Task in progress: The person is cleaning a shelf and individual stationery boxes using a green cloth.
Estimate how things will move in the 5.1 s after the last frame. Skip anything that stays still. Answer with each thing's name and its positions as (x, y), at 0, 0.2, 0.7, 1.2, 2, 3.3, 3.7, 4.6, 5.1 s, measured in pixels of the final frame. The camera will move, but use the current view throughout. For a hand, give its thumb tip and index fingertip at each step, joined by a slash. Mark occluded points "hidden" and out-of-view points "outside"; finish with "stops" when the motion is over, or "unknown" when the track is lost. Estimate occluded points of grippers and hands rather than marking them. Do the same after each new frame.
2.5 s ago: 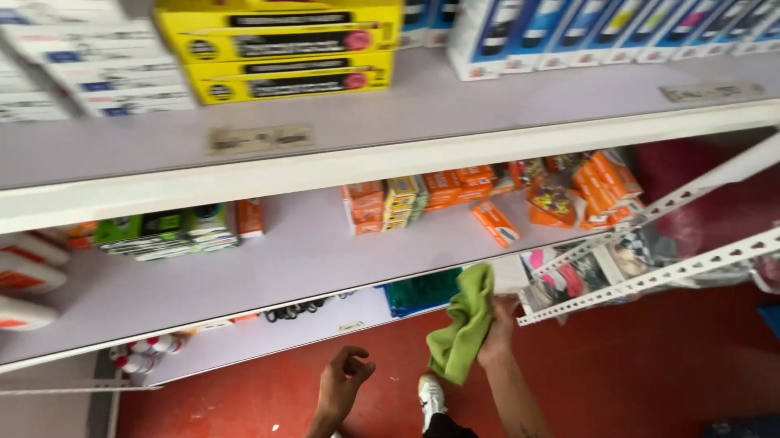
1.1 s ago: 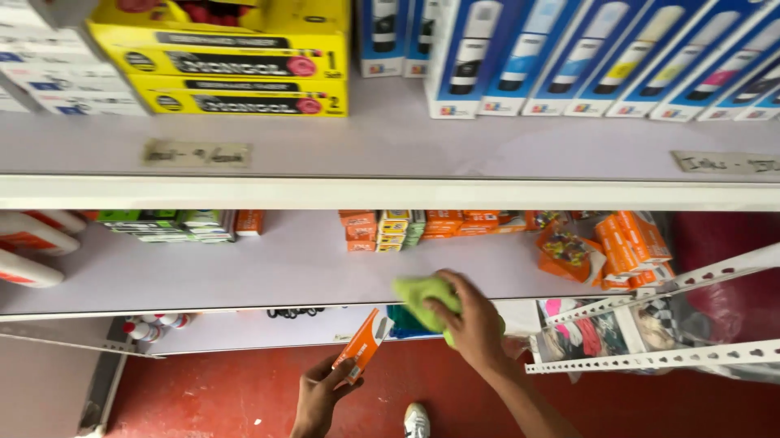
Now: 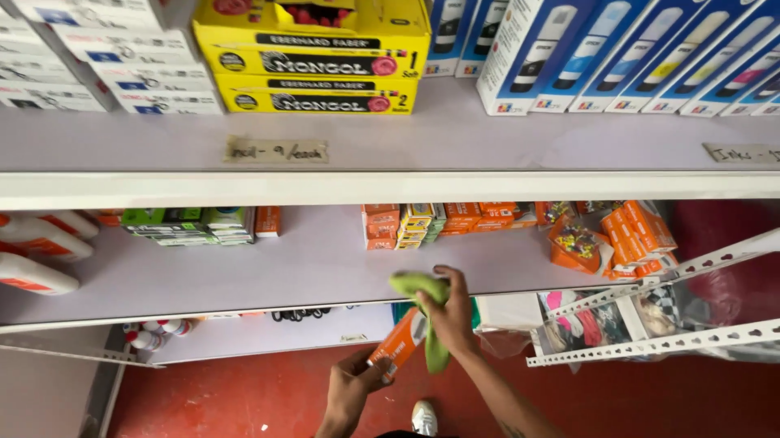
green cloth: (427, 310) (446, 312) (440, 292) (376, 314) (408, 348) (374, 363) (374, 385) (338, 329) (324, 430)
orange staple wire box: (399, 342) (400, 332) (410, 333) (363, 352) (394, 311) (367, 391) (344, 351) (329, 353) (254, 392)
left hand: (389, 359)/(388, 347) (392, 346)/(391, 339) (399, 355)/(399, 338) (367, 357)/(369, 336) (392, 334)/(392, 327) (358, 381)/(369, 365) (350, 362)/(337, 349) (330, 377)/(333, 357) (252, 397)/(257, 388)
right hand: (421, 292)/(434, 272) (449, 295)/(453, 272) (457, 270)/(441, 269) (388, 292)/(389, 299) (416, 318)/(417, 299) (363, 328)/(351, 339) (375, 338)/(368, 328) (337, 346)/(339, 305) (303, 392)/(320, 406)

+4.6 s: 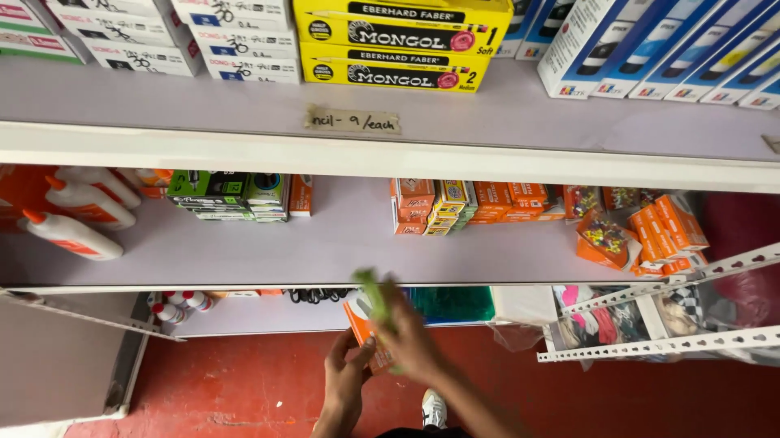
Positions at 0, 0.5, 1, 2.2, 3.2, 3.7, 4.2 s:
green cloth: (377, 302) (363, 396) (340, 418) (330, 232) (340, 269) (408, 339) (532, 348)
orange staple wire box: (364, 326) (295, 358) (280, 350) (302, 188) stops
left hand: (366, 348)/(368, 330) (294, 362)/(297, 354) (274, 357)/(283, 344) (244, 361)/(259, 355) (225, 369)/(239, 365) (267, 369)/(282, 367) (380, 348)/(388, 351)
right hand: (375, 318)/(378, 280) (343, 359)/(358, 374) (295, 373)/(293, 361) (303, 189)/(314, 180) (313, 226)/(312, 233) (417, 290)/(412, 291) (547, 307)/(543, 300)

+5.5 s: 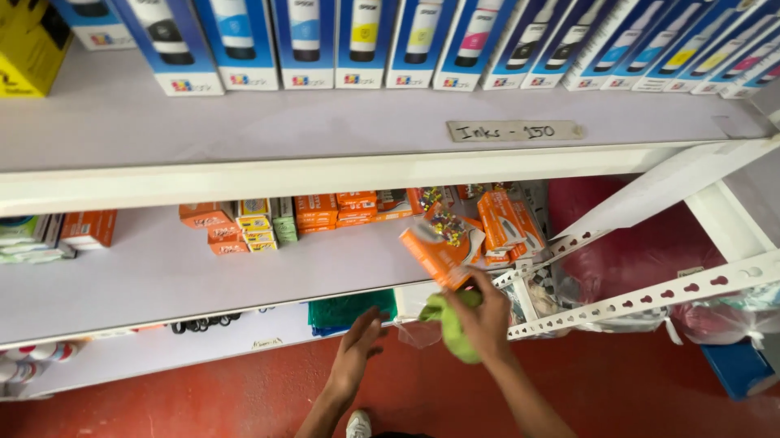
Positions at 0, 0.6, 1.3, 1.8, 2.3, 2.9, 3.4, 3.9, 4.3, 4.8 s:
green cloth: (453, 324) (344, 383) (134, 429) outside outside (81, 386) (41, 407) outside outside outside
orange staple wire box: (435, 255) (248, 347) (100, 409) (5, 422) outside outside outside outside outside (33, 394)
left hand: (374, 322)/(379, 309) (246, 353)/(257, 343) (108, 415)/(118, 411) outside/(49, 428) outside/(50, 413) outside/(42, 407) outside/(28, 428) outside outside outside
right hand: (442, 291)/(456, 270) (333, 353)/(341, 327) outside/(119, 434) outside outside (67, 353)/(64, 331) (40, 335)/(48, 366) outside outside (53, 351)/(51, 378)

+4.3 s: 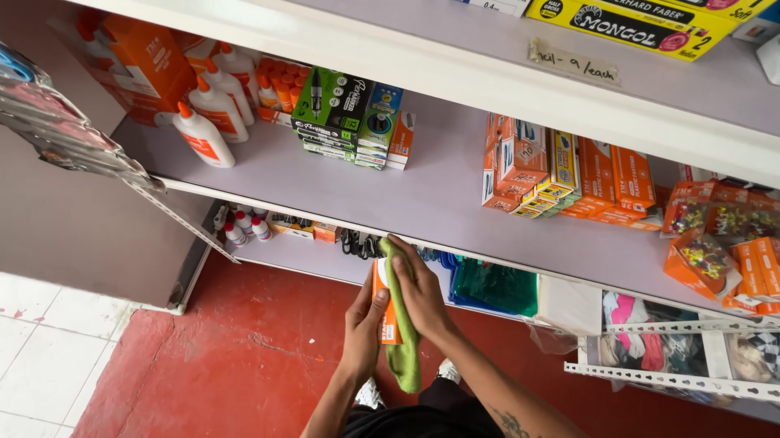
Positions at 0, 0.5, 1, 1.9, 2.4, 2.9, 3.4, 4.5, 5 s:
green cloth: (402, 322) (423, 308) (443, 325) (426, 295) (383, 326) (387, 309) (382, 315) (391, 304) (422, 315)
orange staple wire box: (386, 302) (421, 267) (451, 278) (396, 314) (358, 282) (359, 273) (346, 282) (391, 338) (396, 324)
left hand: (385, 291)/(380, 261) (423, 317)/(403, 296) (389, 316)/(397, 315) (382, 298)/(393, 289) (348, 291)/(368, 289) (343, 281)/(367, 283) (338, 291)/(377, 289) (379, 304)/(395, 327) (373, 307)/(400, 332)
right hand: (398, 259)/(387, 240) (448, 242)/(426, 260) (480, 246)/(447, 273) (442, 253)/(422, 237) (383, 340)/(379, 300) (375, 303)/(376, 271) (384, 334)/(377, 299) (375, 295)/(375, 261) (407, 281)/(414, 279)

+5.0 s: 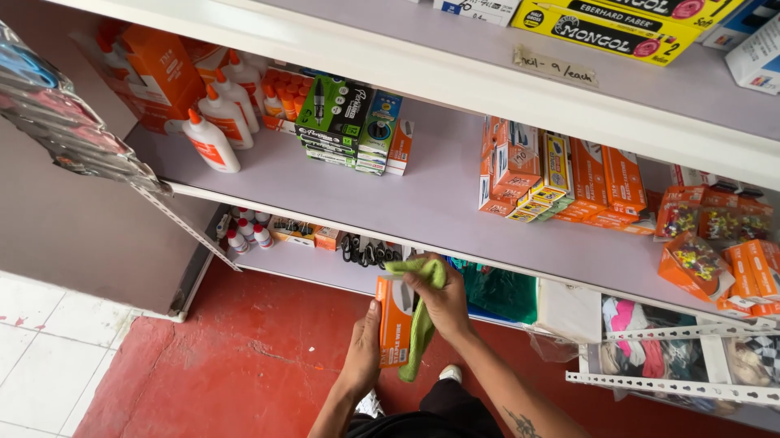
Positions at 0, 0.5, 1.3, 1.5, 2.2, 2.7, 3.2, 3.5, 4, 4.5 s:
green cloth: (420, 310) (415, 359) (424, 213) (413, 208) (430, 217) (417, 200) (416, 206) (418, 202) (416, 200) (408, 192)
orange staple wire box: (395, 320) (378, 280) (418, 160) (408, 158) (410, 154) (411, 150) (406, 149) (403, 153) (415, 156) (403, 155)
left hand: (373, 303)/(399, 328) (368, 302)/(399, 294) (369, 287)/(377, 282) (368, 297)/(373, 294) (355, 307)/(362, 302) (359, 328)/(365, 322) (362, 323)/(366, 319) (360, 321)/(364, 316) stops
right hand: (406, 277)/(413, 276) (387, 301)/(381, 297) (425, 157)/(422, 166) (414, 150)/(415, 152) (419, 179)/(426, 165) (402, 150)/(420, 142) (401, 156)/(416, 143) (402, 151)/(407, 140) (416, 149)/(428, 148) (405, 152)/(412, 154)

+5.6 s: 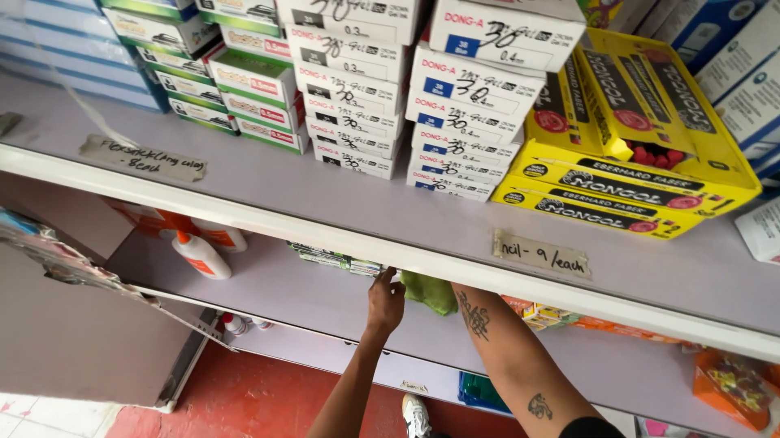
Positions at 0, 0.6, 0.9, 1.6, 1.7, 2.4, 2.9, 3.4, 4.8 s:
green cloth: (429, 292) (420, 294) (426, 339) outside outside outside outside outside outside
left hand: (399, 285)/(394, 267) (395, 298)/(384, 273) (384, 377)/(386, 361) outside/(451, 437) outside outside outside (680, 437)/outside outside
right hand: (410, 249)/(428, 239) (419, 257)/(429, 241) (433, 306)/(441, 291) outside/(458, 423) outside/(486, 428) outside outside outside (476, 395)/(470, 398)

